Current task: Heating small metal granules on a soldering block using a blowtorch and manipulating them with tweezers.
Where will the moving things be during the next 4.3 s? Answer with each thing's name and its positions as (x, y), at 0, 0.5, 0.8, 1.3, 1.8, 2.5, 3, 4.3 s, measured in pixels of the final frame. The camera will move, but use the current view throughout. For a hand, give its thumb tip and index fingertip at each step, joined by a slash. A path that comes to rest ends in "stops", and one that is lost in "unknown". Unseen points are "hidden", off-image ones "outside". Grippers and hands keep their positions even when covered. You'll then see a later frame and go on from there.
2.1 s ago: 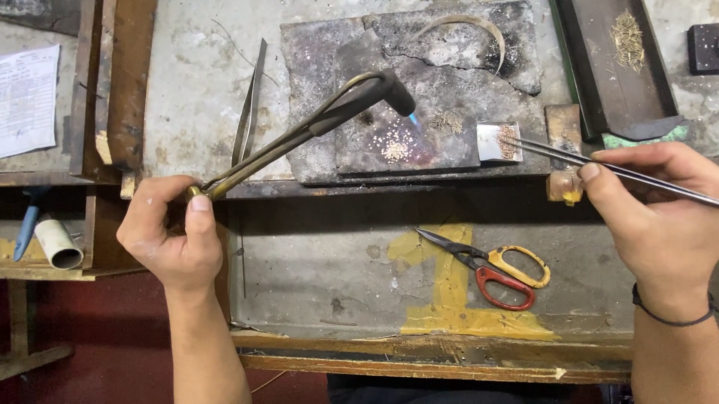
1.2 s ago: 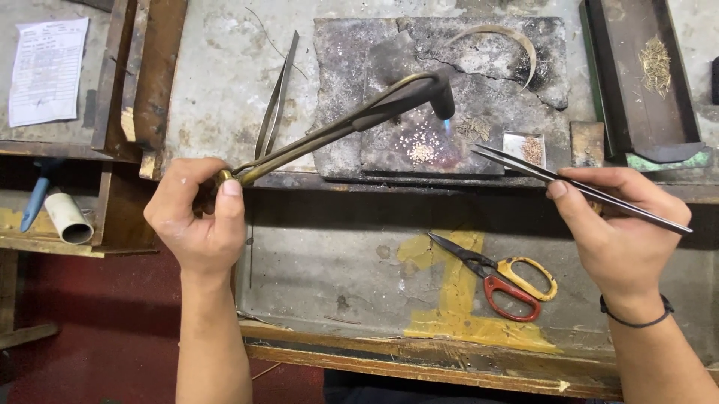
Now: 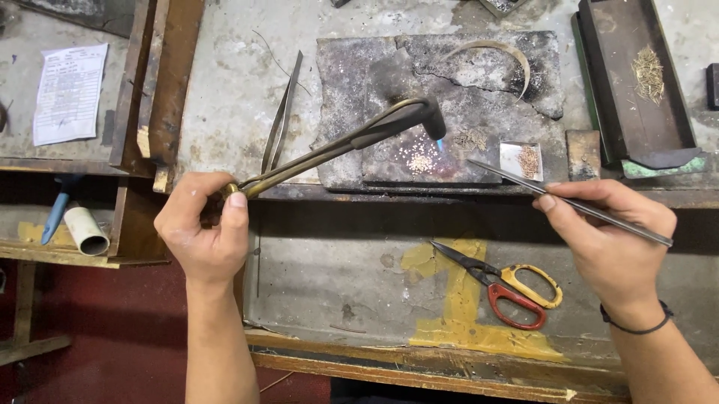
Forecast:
brass blowtorch with black nozzle: (334, 149) (328, 153) (335, 156) (341, 157) (342, 156) (344, 157) (342, 161) (345, 162)
long steel tweezers: (570, 202) (546, 207) (548, 206) (552, 208) (550, 209) (550, 210) (567, 215) (566, 216)
right hand: (543, 193)/(553, 187) (524, 199)/(533, 192) (526, 198)/(533, 191) (530, 199)/(538, 193) (527, 200)/(537, 195) (528, 200)/(537, 194) (542, 203)/(550, 201) (541, 203)/(550, 201)

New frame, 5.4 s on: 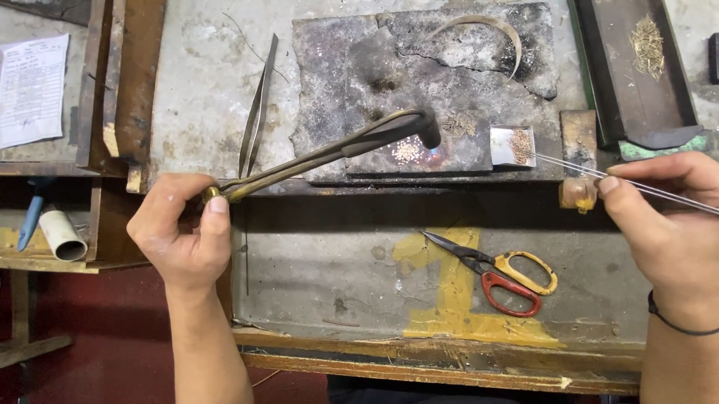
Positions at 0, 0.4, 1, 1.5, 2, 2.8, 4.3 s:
brass blowtorch with black nozzle: (322, 156) (322, 155) (324, 156) (322, 154) (322, 155) (321, 156) (306, 146)
long steel tweezers: (635, 185) (634, 179) (570, 181) (570, 178) (584, 181) (555, 188) (654, 169)
left hand: (217, 197)/(216, 190) (214, 197)/(214, 189) (215, 196)/(216, 191) (214, 197)/(216, 189) (213, 197)/(214, 189) (212, 196)/(213, 190) (202, 197)/(201, 183)
right hand: (611, 177)/(623, 174) (613, 171)/(627, 170) (544, 168)/(553, 164) (544, 165)/(554, 160) (558, 166)/(565, 164) (530, 180)/(537, 176) (622, 155)/(629, 154)

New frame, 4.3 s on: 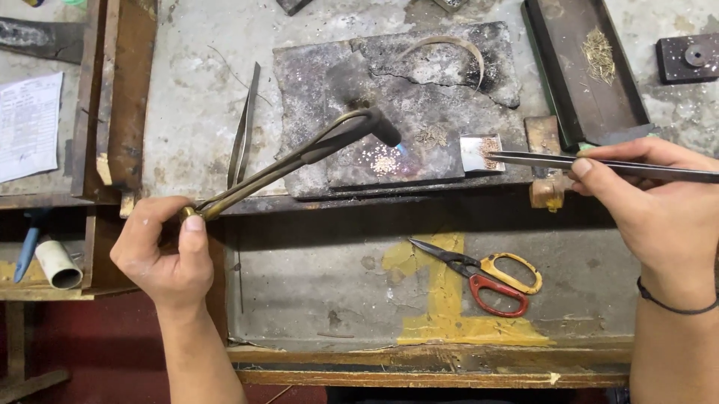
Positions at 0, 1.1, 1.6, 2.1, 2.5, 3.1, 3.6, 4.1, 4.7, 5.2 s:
brass blowtorch with black nozzle: (289, 164) (293, 166) stops
long steel tweezers: (609, 166) (531, 177) (541, 177) (539, 182) (538, 183) (525, 194) (525, 194) (525, 194) (517, 193) (516, 194)
right hand: (580, 155)/(586, 154) (512, 172)/(519, 164) (521, 172)/(530, 165) (519, 175)/(525, 170) (515, 179)/(523, 171) (504, 194)/(510, 185) (503, 193)/(511, 184) (502, 193)/(511, 184) (498, 192)/(506, 185) (497, 192)/(504, 185)

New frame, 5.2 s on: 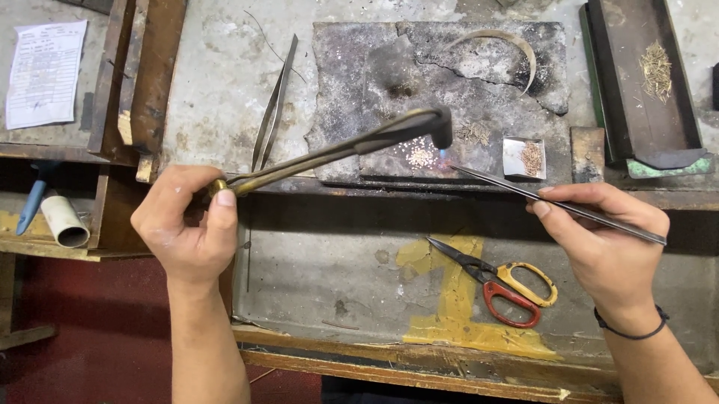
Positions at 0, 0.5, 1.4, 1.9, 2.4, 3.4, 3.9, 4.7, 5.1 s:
brass blowtorch with black nozzle: (334, 153) (319, 141) (322, 141) (324, 142) (326, 143) (332, 141) stops
long steel tweezers: (558, 204) (648, 186) (580, 193) (596, 194) (592, 197) (549, 196) (549, 197) (544, 194) (543, 195)
right hand: (537, 200)/(547, 193) (625, 181)/(636, 175) (558, 185)/(568, 179) (575, 183)/(583, 179) (570, 186)/(578, 182) (534, 187)/(541, 183) (531, 187)/(541, 183) (528, 187)/(536, 181) (527, 188)/(535, 182)

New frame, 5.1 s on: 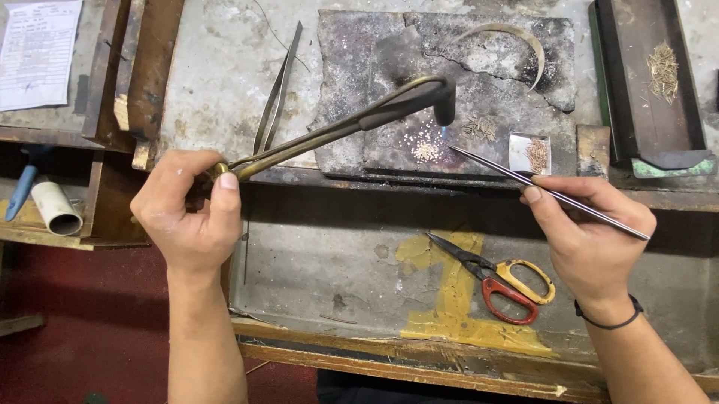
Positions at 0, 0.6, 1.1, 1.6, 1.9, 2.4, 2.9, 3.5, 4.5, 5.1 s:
long steel tweezers: (549, 192) (548, 192) (548, 193) (559, 196) (551, 193) (551, 193) (550, 193) (550, 192) (568, 197) (554, 194)
right hand: (533, 184)/(541, 179) (534, 183)/(542, 178) (532, 185)/(540, 179) (543, 186)/(550, 183) (535, 184)/(545, 181) (534, 184)/(544, 180) (534, 184)/(542, 178) (535, 183)/(543, 177) (551, 186)/(559, 182) (536, 185)/(546, 179)

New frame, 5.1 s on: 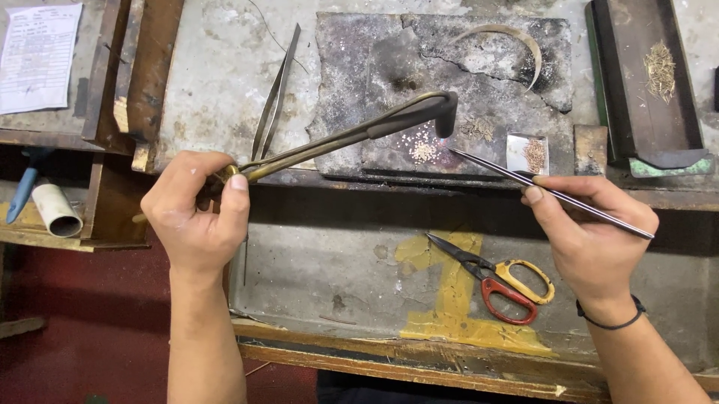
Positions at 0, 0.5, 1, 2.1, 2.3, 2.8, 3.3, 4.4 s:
brass blowtorch with black nozzle: (345, 137) (346, 137) (346, 137) (327, 127) (326, 129) (327, 125) (332, 127) (343, 134)
long steel tweezers: (552, 193) (550, 192) (550, 192) (647, 180) (652, 181) (575, 186) (569, 185) (550, 191)
left hand: (235, 174)/(233, 166) (235, 174)/(234, 168) (235, 174)/(234, 168) (213, 177)/(211, 167) (214, 178)/(212, 166) (213, 178)/(212, 169) (214, 178)/(216, 170) (233, 172)/(231, 167)
right hand: (534, 184)/(544, 179) (534, 182)/(543, 179) (533, 183)/(543, 177) (640, 178)/(655, 176) (642, 177)/(655, 172) (560, 176)/(568, 173) (553, 175)/(562, 169) (535, 180)/(543, 177)

